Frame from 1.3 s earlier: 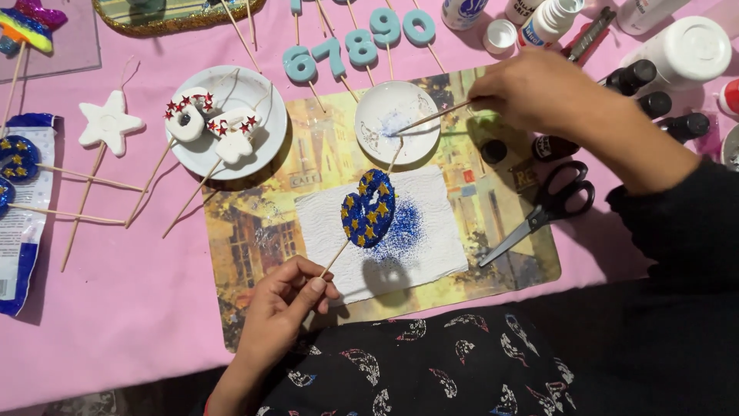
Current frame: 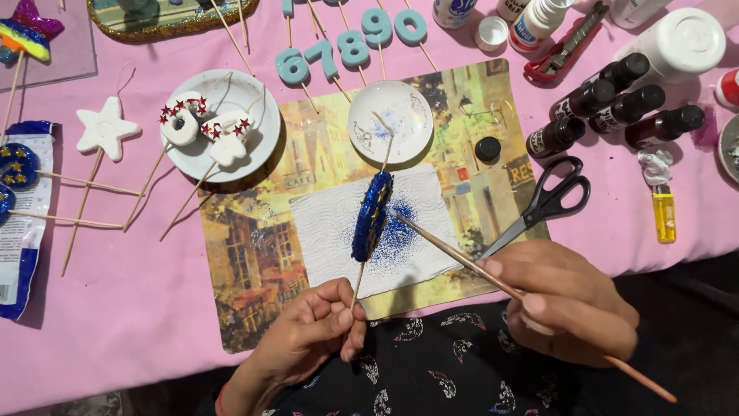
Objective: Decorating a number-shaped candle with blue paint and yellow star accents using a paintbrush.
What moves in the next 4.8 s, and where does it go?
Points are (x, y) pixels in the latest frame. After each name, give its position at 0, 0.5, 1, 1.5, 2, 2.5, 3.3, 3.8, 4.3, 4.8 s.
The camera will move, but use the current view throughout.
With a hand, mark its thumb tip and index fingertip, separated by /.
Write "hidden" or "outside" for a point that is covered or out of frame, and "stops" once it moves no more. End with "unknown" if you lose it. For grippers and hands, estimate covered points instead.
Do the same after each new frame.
blue glitter number candle with yellow stars on a stick: (372, 217) (374, 220) (375, 219) (370, 218) (367, 218) (357, 212) (354, 209) (371, 217) stops
thin wooden paintbrush: (508, 289) (496, 275) (482, 284) (477, 287) (479, 287) (461, 231) (434, 149) stops
open dark bottle of blue glitter: (555, 136) (555, 136) (555, 136) (555, 136) (555, 136) (555, 136) (555, 136) (555, 136) (555, 136) (519, 166)
right hand: (515, 305)/(544, 304) (505, 310)/(517, 294) (477, 340)/(484, 304) (481, 343)/(486, 309) (483, 338)/(489, 312) (585, 235)/(584, 238) (572, 145)/(603, 118) (558, 127)/(634, 81) (542, 137)/(629, 98) (493, 181)/(517, 129)

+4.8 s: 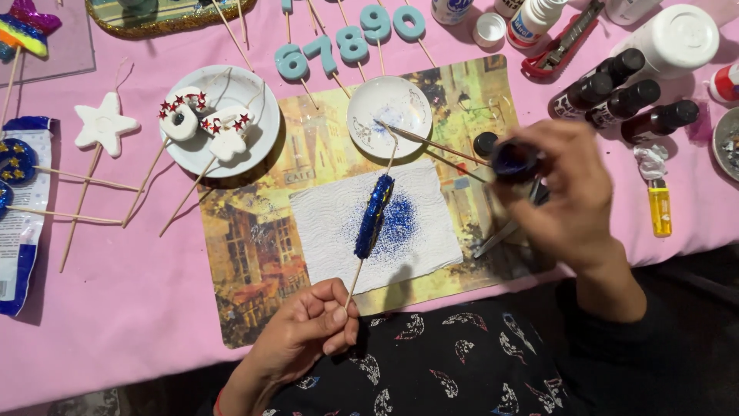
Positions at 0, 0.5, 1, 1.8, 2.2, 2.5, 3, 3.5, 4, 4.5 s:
blue glitter number candle with yellow stars on a stick: (373, 217) (375, 215) (377, 216) (380, 218) (382, 218) (382, 217) (385, 217) (388, 218) (390, 218) (397, 226)
open dark bottle of blue glitter: (522, 162) (441, 193) (439, 198) (441, 196) (445, 198) (445, 196) (444, 197) (454, 197) (453, 195) (491, 194)
left hand: (349, 310)/(351, 313) (352, 313)/(354, 316) (353, 315)/(356, 318) (356, 318)/(357, 319) (357, 318)/(359, 320) (357, 318)/(359, 319) (357, 318)/(359, 318) (356, 322)/(360, 322) (358, 323)/(361, 321) (354, 316)/(357, 320)
right hand: (493, 178)/(518, 126) (429, 224)/(432, 180) (423, 231)/(420, 177) (432, 237)/(425, 175) (436, 236)/(429, 179) (434, 234)/(436, 164) (435, 231)/(426, 183) (444, 233)/(436, 179) (442, 230)/(433, 182) (489, 233)/(481, 175)

